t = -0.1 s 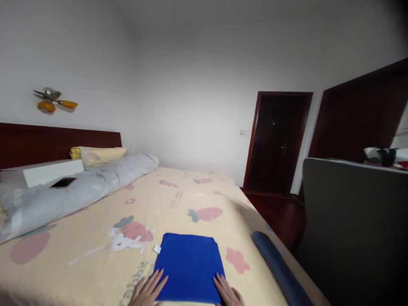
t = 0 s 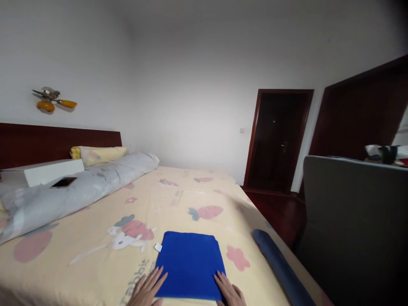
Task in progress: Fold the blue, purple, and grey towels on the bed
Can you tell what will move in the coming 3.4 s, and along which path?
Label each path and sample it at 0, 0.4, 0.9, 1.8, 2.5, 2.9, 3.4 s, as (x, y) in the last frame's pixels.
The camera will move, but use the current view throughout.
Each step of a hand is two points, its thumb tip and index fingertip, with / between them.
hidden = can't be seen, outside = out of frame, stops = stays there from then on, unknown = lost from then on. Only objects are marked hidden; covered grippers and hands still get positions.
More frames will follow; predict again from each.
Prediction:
left hand: (157, 298)/(167, 274) (147, 293)/(164, 277) (150, 282)/(155, 272) (174, 299)/(183, 271) (151, 269)/(158, 261) (162, 258)/(168, 245) (168, 270)/(175, 250)
right hand: (220, 301)/(213, 278) (229, 302)/(219, 281) (227, 288)/(222, 285) (209, 297)/(205, 272) (223, 269)/(224, 274) (216, 262)/(215, 251) (208, 273)/(203, 253)

